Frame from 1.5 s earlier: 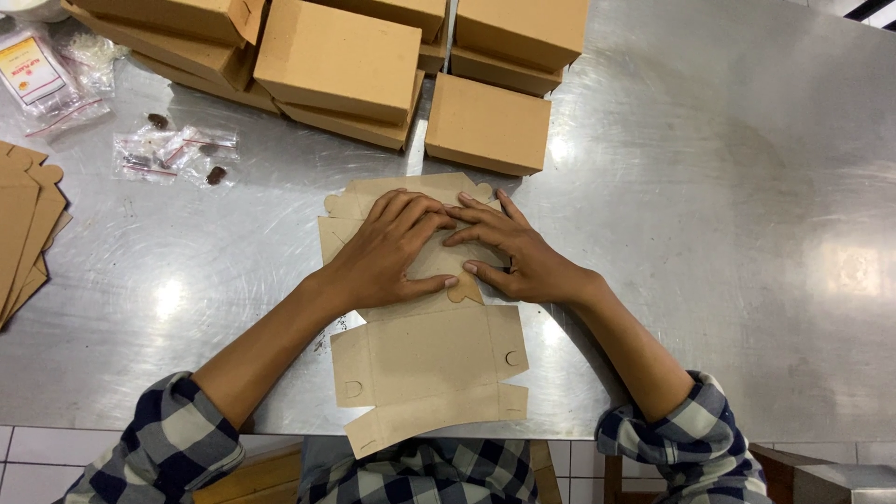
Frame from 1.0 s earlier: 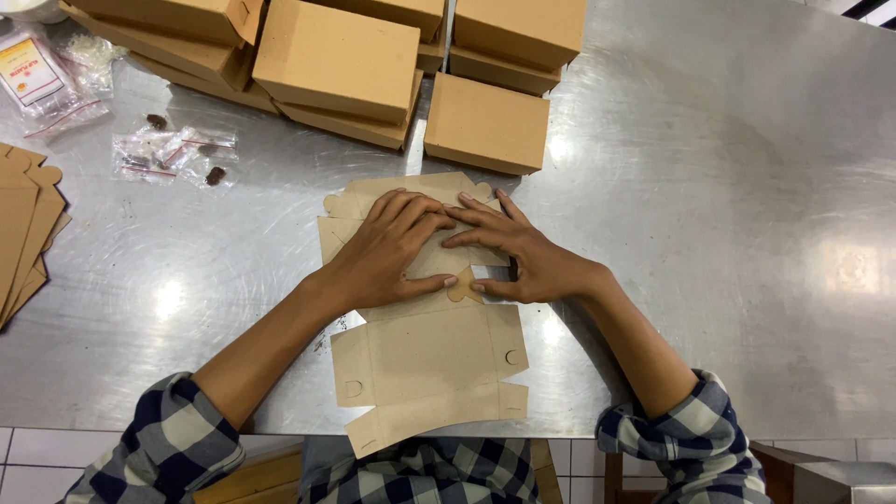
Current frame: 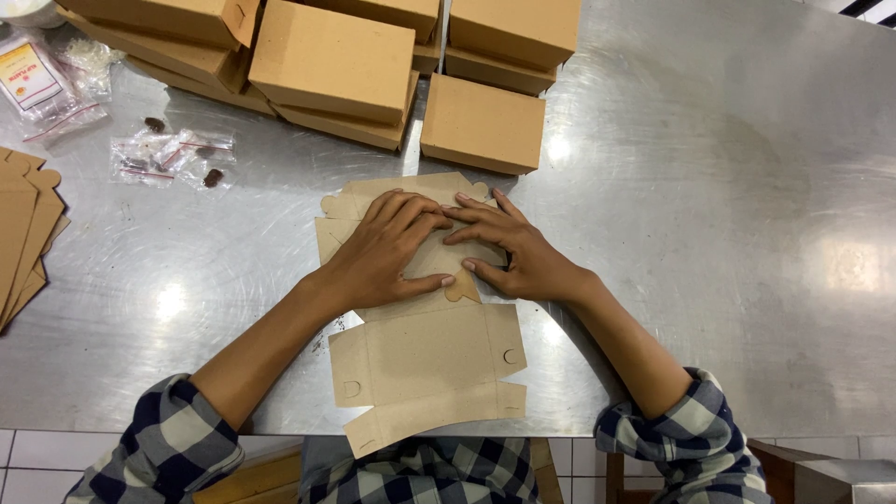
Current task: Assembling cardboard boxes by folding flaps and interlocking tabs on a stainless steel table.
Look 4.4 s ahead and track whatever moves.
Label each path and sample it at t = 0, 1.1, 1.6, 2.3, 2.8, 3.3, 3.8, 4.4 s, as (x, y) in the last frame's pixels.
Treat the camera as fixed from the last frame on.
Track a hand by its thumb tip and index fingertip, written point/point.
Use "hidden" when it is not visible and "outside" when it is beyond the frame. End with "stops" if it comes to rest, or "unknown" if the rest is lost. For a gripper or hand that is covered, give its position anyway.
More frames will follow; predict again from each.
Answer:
left hand: (450, 280)/(448, 229) (450, 280)/(448, 229) (449, 280)/(448, 229) (450, 280)/(449, 229) (450, 279)/(447, 230) (378, 258)/(399, 207) (319, 296)/(358, 197) (334, 300)/(359, 195)
right hand: (463, 264)/(443, 244) (468, 297)/(440, 246) (462, 274)/(441, 246) (464, 291)/(440, 245) (463, 298)/(439, 245) (460, 274)/(440, 245) (459, 288)/(437, 247) (454, 279)/(436, 246)

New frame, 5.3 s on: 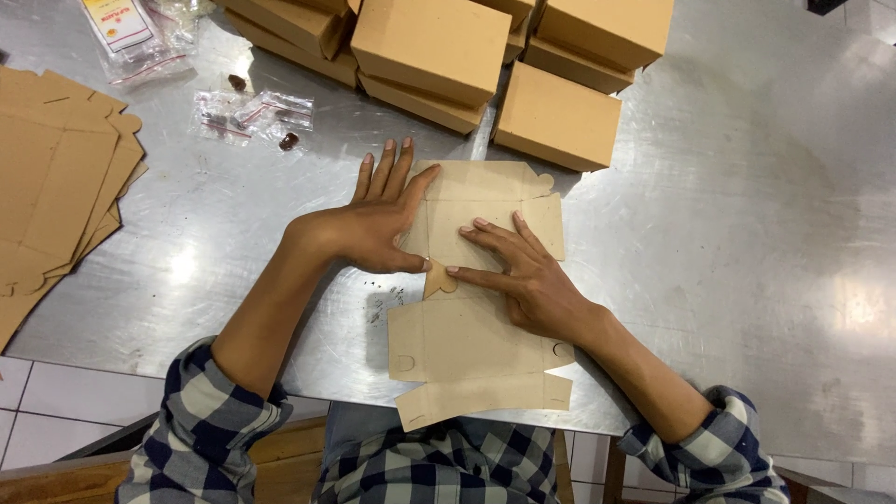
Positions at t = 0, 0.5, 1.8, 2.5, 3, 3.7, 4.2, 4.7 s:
left hand: (427, 276)/(436, 169) (427, 292)/(437, 166) (428, 290)/(438, 165) (425, 290)/(440, 173) (428, 266)/(440, 174) (428, 290)/(441, 168) (427, 301)/(442, 170) (425, 292)/(441, 172)
right hand: (504, 270)/(450, 275) (498, 271)/(449, 282) (479, 290)/(446, 296) stops

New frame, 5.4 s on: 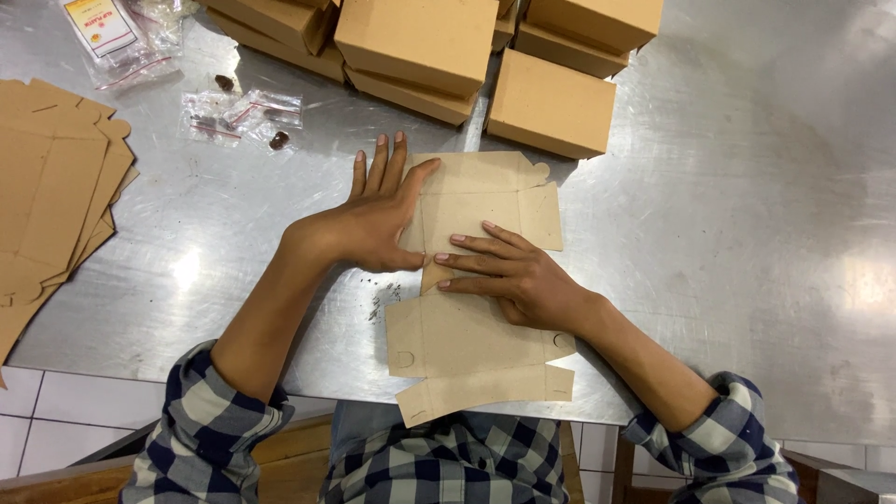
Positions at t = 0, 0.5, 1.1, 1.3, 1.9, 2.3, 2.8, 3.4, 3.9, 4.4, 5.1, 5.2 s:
flat die-cut cardboard box blank: (477, 281) (478, 281) (478, 280) (478, 281) (480, 280) (482, 281) (483, 284) (483, 288) (491, 250) (493, 301) (478, 287) (478, 285)
left hand: (424, 270)/(434, 164) (424, 290)/(433, 164) (421, 282)/(434, 168) (422, 267)/(434, 166) (420, 284)/(438, 165) (425, 298)/(462, 198) (431, 296)/(451, 262) (422, 284)/(428, 268) (416, 275)/(415, 271) (432, 312)/(436, 301) (505, 276)/(504, 259) (512, 270)/(506, 256)
right hand: (474, 284)/(441, 290) (473, 285)/(442, 289) (472, 284)/(442, 289) (473, 284)/(442, 289) (490, 273)/(459, 268) (510, 275)/(495, 245) (530, 272)/(529, 262) (558, 272)/(541, 264) (554, 259)/(554, 259) (553, 276)/(555, 275) (556, 257)/(551, 275) (549, 266)/(538, 266)

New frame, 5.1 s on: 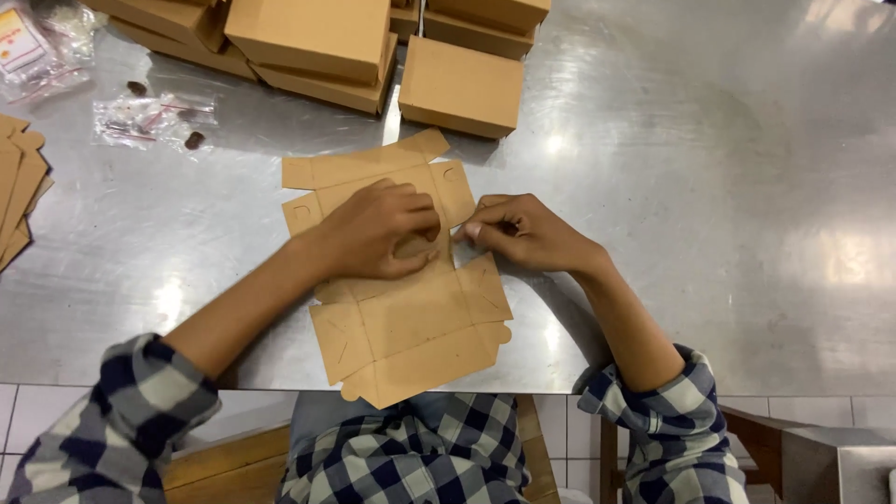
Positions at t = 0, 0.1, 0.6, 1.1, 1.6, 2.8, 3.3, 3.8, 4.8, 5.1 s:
right hand: (464, 230)/(464, 250) (461, 241)/(453, 242) (441, 265)/(441, 205) (444, 229)/(451, 201) (444, 237)/(448, 204) (447, 232)/(449, 201) (445, 240)/(446, 200) (444, 259)/(442, 199) (444, 227)/(446, 203) (442, 235)/(446, 202)

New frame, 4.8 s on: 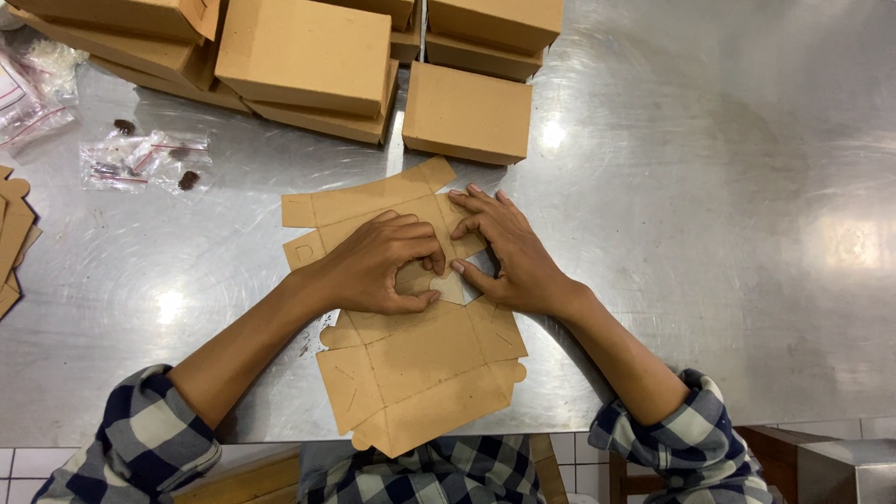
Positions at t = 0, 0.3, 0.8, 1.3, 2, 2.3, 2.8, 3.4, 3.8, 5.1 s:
flat die-cut cardboard box blank: (402, 302) (402, 303) (402, 303) (393, 308) (384, 310) (390, 308) (392, 303) (389, 303) (388, 304) (397, 308)
left hand: (432, 298)/(430, 275) (434, 300)/(430, 274) (374, 277)/(396, 256) (319, 344)/(356, 239) (328, 341)/(353, 228) (349, 323)/(356, 225) (347, 311)/(358, 217) (365, 342)/(359, 213) (358, 321)/(361, 212) (368, 342)/(365, 212)
right hand: (454, 265)/(456, 240) (453, 273)/(456, 239) (450, 301)/(448, 237) (398, 304)/(378, 294) (331, 343)/(338, 313) (353, 321)/(327, 289) (362, 317)/(333, 284) stops

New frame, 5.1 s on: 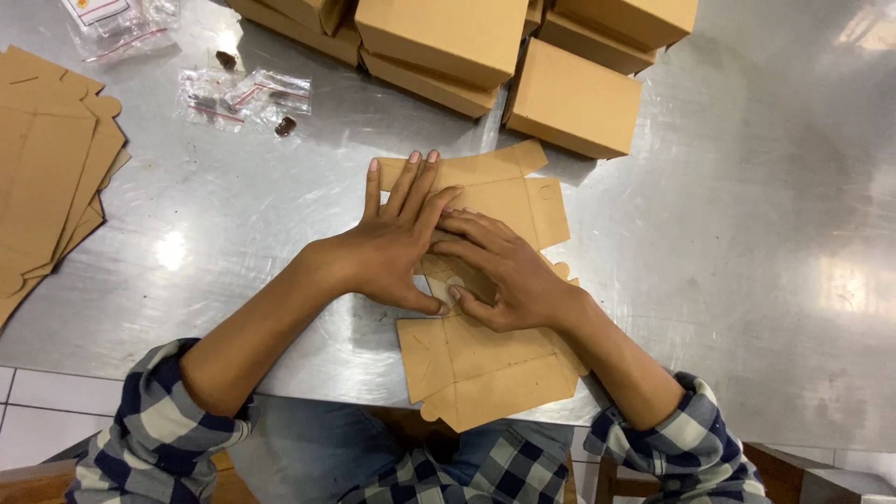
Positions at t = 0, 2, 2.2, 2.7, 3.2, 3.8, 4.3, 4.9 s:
flat die-cut cardboard box blank: (484, 286) (492, 290) (502, 297) (499, 300) (508, 345) (495, 336) (494, 312) (488, 307)
left hand: (443, 315)/(458, 185) (436, 313)/(442, 322) (451, 339)/(450, 329) (447, 401)/(470, 326) (456, 428)/(474, 408) (435, 219)/(433, 200) (539, 288)/(542, 203) (522, 296)/(528, 239)

